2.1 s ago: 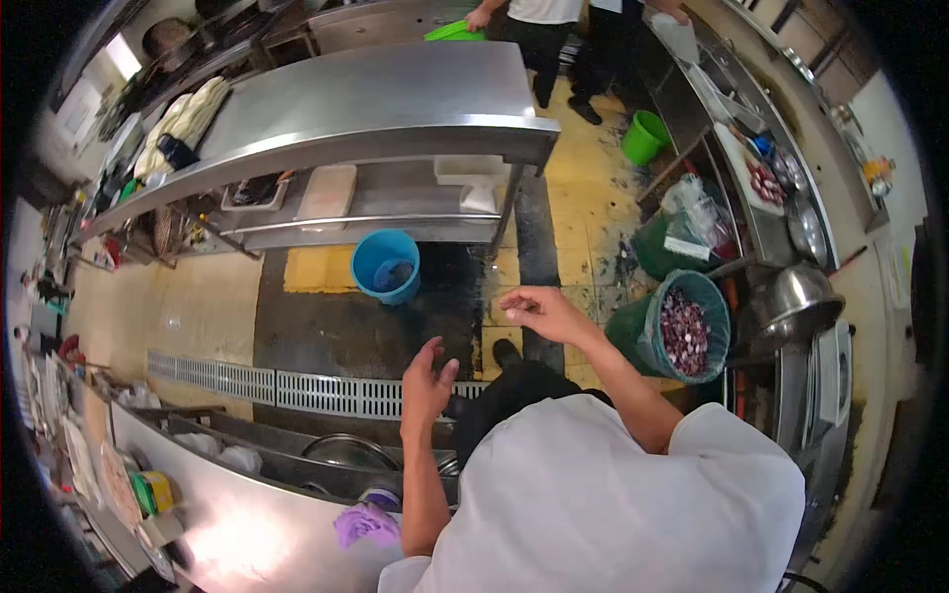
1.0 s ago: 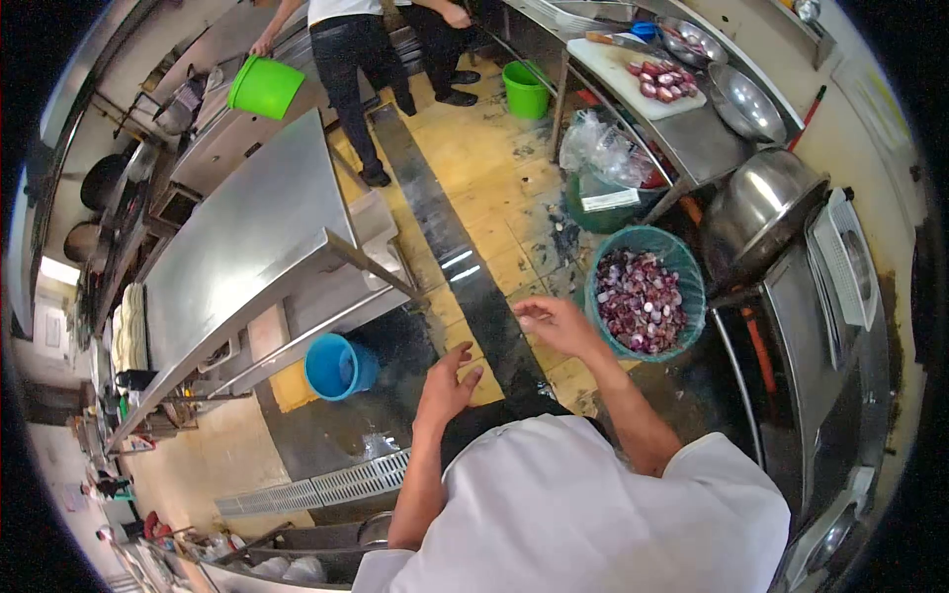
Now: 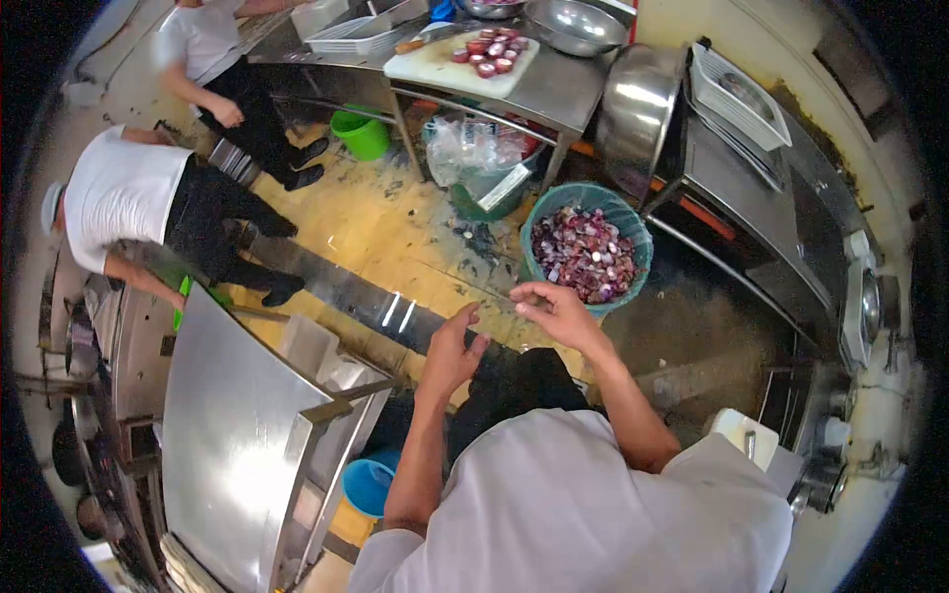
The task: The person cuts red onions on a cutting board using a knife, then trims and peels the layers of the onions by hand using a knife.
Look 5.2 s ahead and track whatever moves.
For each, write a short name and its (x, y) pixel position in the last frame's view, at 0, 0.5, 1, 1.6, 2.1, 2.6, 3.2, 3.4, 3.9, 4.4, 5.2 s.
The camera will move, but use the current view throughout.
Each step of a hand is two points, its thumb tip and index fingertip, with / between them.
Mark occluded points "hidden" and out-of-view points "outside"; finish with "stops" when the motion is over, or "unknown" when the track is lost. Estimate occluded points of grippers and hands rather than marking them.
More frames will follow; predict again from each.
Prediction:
cleaver with wooden handle: (433, 36) (433, 36) (433, 36) (433, 36) (433, 36) (447, 25) (446, 13) (449, 12) (449, 5) outside outside
narrow knife with wooden handle: hidden outside outside outside outside outside outside outside outside outside (453, 4)
left hand: (488, 334)/(476, 304) (492, 253)/(483, 230) (481, 196)/(471, 182) (404, 135)/(406, 120) (400, 62)/(403, 54) (418, 44)/(423, 38) (418, 31)/(427, 24) (418, 33)/(429, 24) (421, 24)/(429, 16) outside outside/(435, 3)
right hand: (521, 309)/(516, 295) (522, 217)/(518, 207) (517, 152)/(512, 147) (465, 111)/(467, 109) (474, 97)/(478, 97) (493, 55)/(496, 54) (480, 37)/(486, 38) (468, 37)/(475, 39) (470, 23)/(476, 24) (478, 22)/(488, 15) (482, 8)/(483, 9)

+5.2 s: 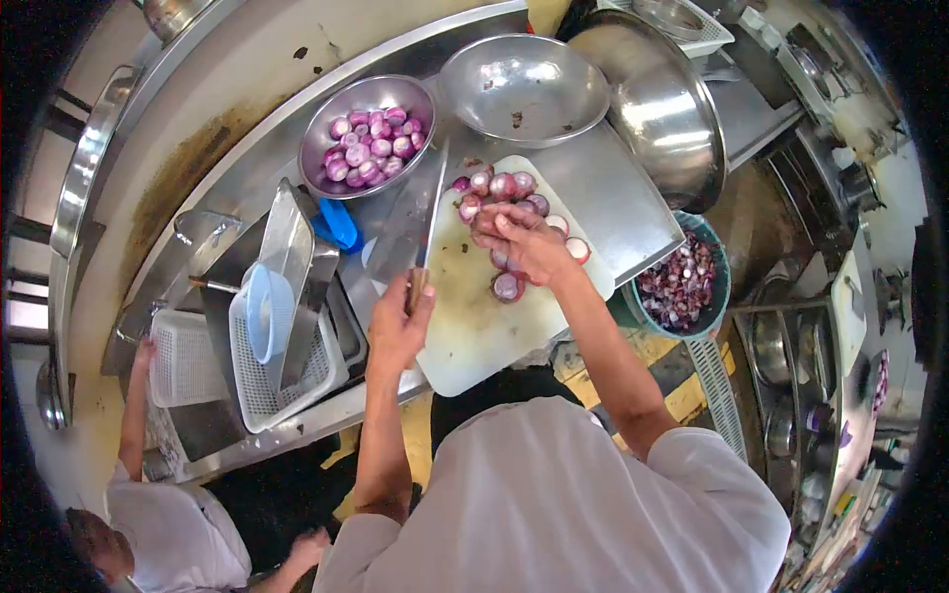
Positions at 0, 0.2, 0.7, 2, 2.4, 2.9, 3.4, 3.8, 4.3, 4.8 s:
narrow knife with wooden handle: (426, 242) (444, 274) (471, 282) (469, 272) (460, 281) (426, 279) (455, 282) (439, 280) (416, 287) (453, 283)
small red onion, pale inside: (489, 225) (487, 227) (500, 227) (489, 254) (482, 261) (477, 267) (484, 273) (484, 281) (481, 280) (471, 278)
left hand: (425, 285)/(420, 280) (441, 309)/(448, 312) (465, 329)/(472, 335) (470, 305)/(478, 311) (466, 303)/(460, 302) (439, 284)/(445, 280) (466, 287)/(471, 279) (449, 285)/(453, 274) (427, 290)/(431, 281) (455, 298)/(458, 284)
right hand: (502, 217)/(486, 209) (501, 219)/(487, 209) (505, 228)/(496, 211) (492, 241)/(483, 233) (484, 250)/(480, 253) (492, 257)/(476, 254) (484, 280)/(471, 260) (487, 288)/(475, 267) (476, 290)/(467, 265) (464, 293)/(463, 268)

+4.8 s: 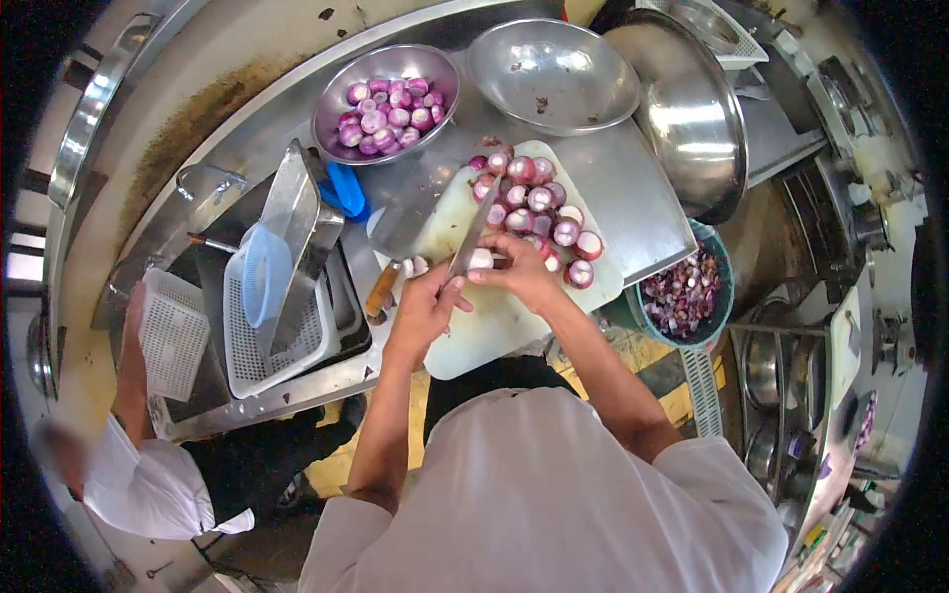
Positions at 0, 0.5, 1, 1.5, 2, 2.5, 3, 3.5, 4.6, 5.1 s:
narrow knife with wooden handle: (461, 264) (427, 257) (401, 270) (381, 296) (392, 294) (446, 284) (474, 281) (481, 269) (454, 255) (427, 260)
small red onion, pale inside: (480, 261) (470, 266) (455, 219) (385, 106) (385, 106) hidden hidden hidden hidden hidden
red onion: (483, 188) (483, 188) (483, 188) (483, 188) (470, 188) (488, 222) (495, 235) (497, 242) (479, 254) (475, 262)
left hand: (463, 280)/(468, 265) (436, 269)/(441, 266) (411, 270)/(414, 256) (388, 298)/(394, 293) (400, 296)/(404, 289) (449, 293)/(453, 287) (481, 284)/(480, 292) (489, 276)/(489, 283) (462, 263)/(466, 256) (435, 260)/(438, 258)
right hand: (472, 276)/(473, 249) (479, 275)/(462, 248) (463, 218)/(455, 206) (485, 184)/(482, 167) (476, 194)/(477, 171) (507, 186)/(479, 201) (515, 200)/(503, 202) (515, 211)/(497, 216) (496, 217)/(478, 232) (479, 266)/(465, 247)

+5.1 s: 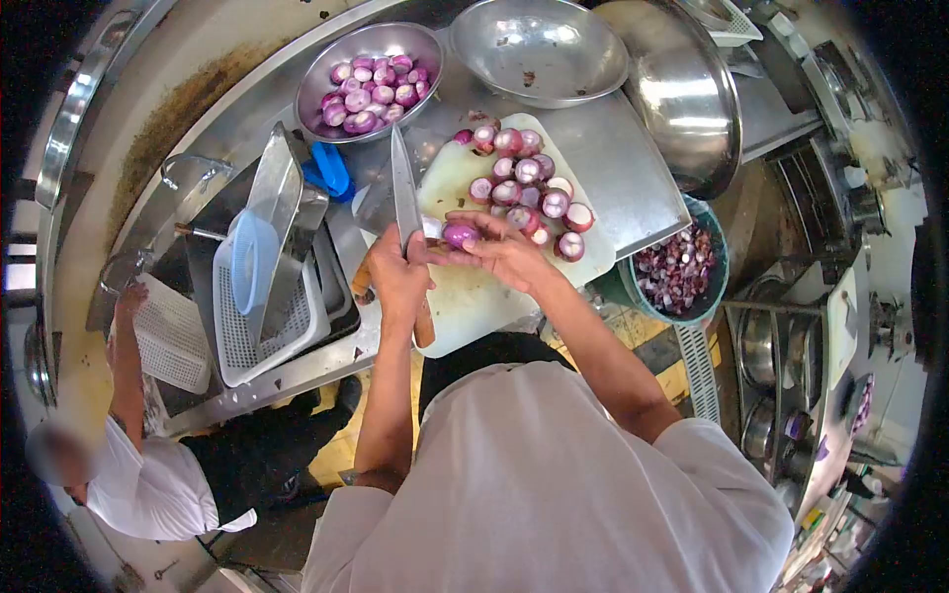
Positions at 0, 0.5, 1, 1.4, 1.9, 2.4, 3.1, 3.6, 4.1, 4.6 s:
narrow knife with wooden handle: (411, 234) (425, 241) (422, 241) (406, 233) (404, 240) (382, 258) (384, 275) (431, 269) (480, 261) (484, 242)
red onion: (460, 234) (467, 234) (467, 242) (468, 242) (490, 239) (461, 228) hidden hidden hidden hidden
red onion: (482, 190) (482, 190) (482, 190) (482, 190) (482, 190) (482, 190) (479, 188) (488, 190) (504, 198) (500, 203)
left hand: (419, 234)/(422, 232) (429, 245)/(433, 229) (432, 245)/(438, 238) (417, 237)/(421, 240) (409, 245)/(408, 228) (390, 258)/(387, 241) (393, 276)/(397, 271) (434, 274)/(438, 255) (488, 262)/(486, 264) (488, 255)/(486, 255)
right hand: (464, 238)/(449, 220) (472, 237)/(462, 219) (475, 241)/(459, 225) (472, 245)/(459, 221) (485, 229)/(474, 214) (451, 211)/(450, 221) (477, 190)/(476, 174) (506, 159)/(478, 171) (528, 167)/(521, 164) (519, 182)/(509, 184)

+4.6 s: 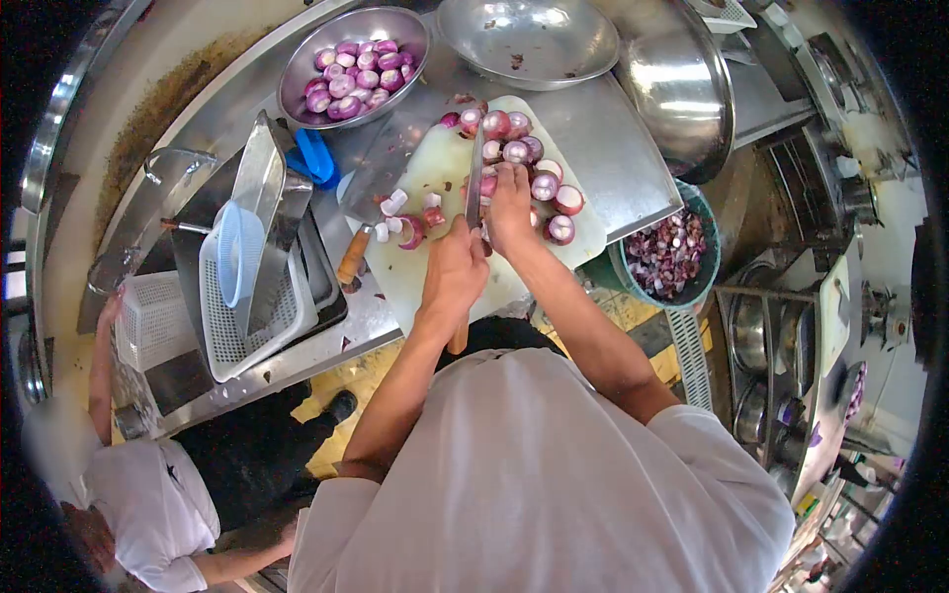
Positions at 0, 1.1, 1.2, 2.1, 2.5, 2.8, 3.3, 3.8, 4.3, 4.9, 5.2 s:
narrow knife with wooden handle: (472, 225) (441, 207) (439, 207) (449, 230) (422, 223) (417, 225) (448, 235) (427, 220) (441, 229) (413, 221) (402, 219)
red onion: (488, 185) (469, 208) (472, 210) (473, 225) (471, 238) (472, 231) (469, 224) (463, 226) (464, 221) (455, 224) (458, 208)
left hand: (475, 239)/(474, 239) (448, 214)/(453, 202) (448, 213)/(454, 205) (456, 242)/(460, 215) (431, 231)/(436, 210) (424, 229)/(428, 209) (452, 251)/(454, 214) (432, 239)/(440, 214) (443, 246)/(446, 213) (413, 241)/(417, 221) (404, 231)/(398, 200)
right hand: (507, 164)/(497, 166) (496, 180)/(475, 183) (478, 202)/(468, 192) (474, 222)/(466, 211) (479, 236)/(462, 223) (463, 241)/(458, 215) (468, 228)/(462, 206) (460, 240)/(455, 209) (459, 230)/(455, 208) (459, 232)/(444, 208) (468, 207)/(452, 195)

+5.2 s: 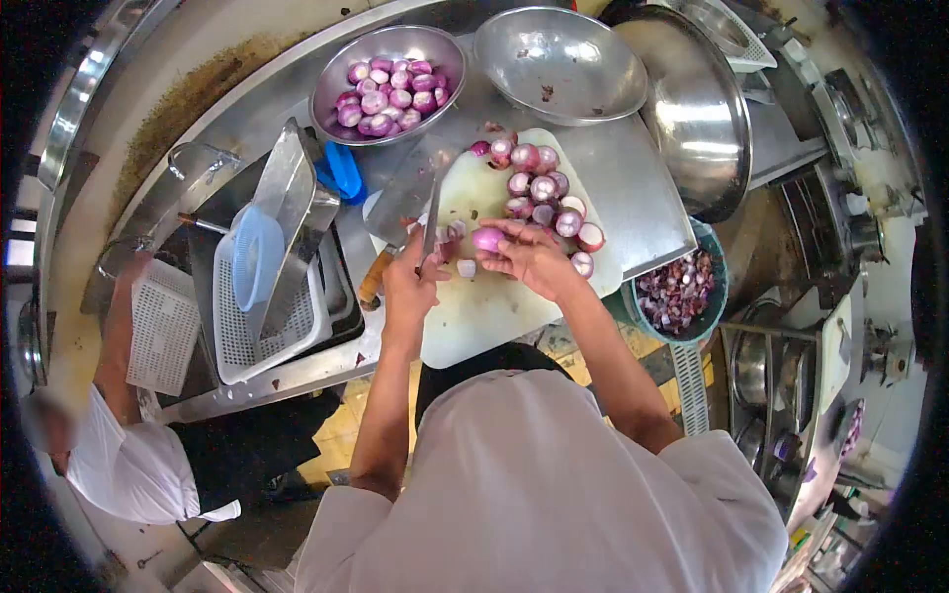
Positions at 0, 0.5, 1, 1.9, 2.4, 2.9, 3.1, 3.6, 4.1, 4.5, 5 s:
narrow knife with wooden handle: (430, 245) (383, 283) (403, 279) (501, 265) (504, 248) (492, 247) (478, 244) (469, 244) (478, 245) stops
red onion: (519, 184) (513, 190) (508, 196) (532, 225) (526, 236) (521, 238) (514, 242) (516, 242) (507, 240) stops
left hand: (431, 257)/(427, 226) (397, 276)/(391, 251) (413, 280)/(411, 259) (506, 276)/(505, 276) (509, 261)/(505, 261) (501, 255)/(509, 232) (492, 251)/(498, 230) (474, 250)/(481, 234) (487, 252)/(494, 237) (484, 254)/(489, 246) (479, 257)/(483, 234)
right hand: (498, 241)/(481, 227) (495, 187)/(500, 172) (518, 199)/(512, 188) (527, 230)/(522, 211) (527, 226)/(518, 224) (524, 232)/(513, 221) (530, 236)/(514, 224) (523, 243)/(513, 224) (519, 239)/(508, 227) (513, 237)/(500, 224) (515, 243)/(505, 230)

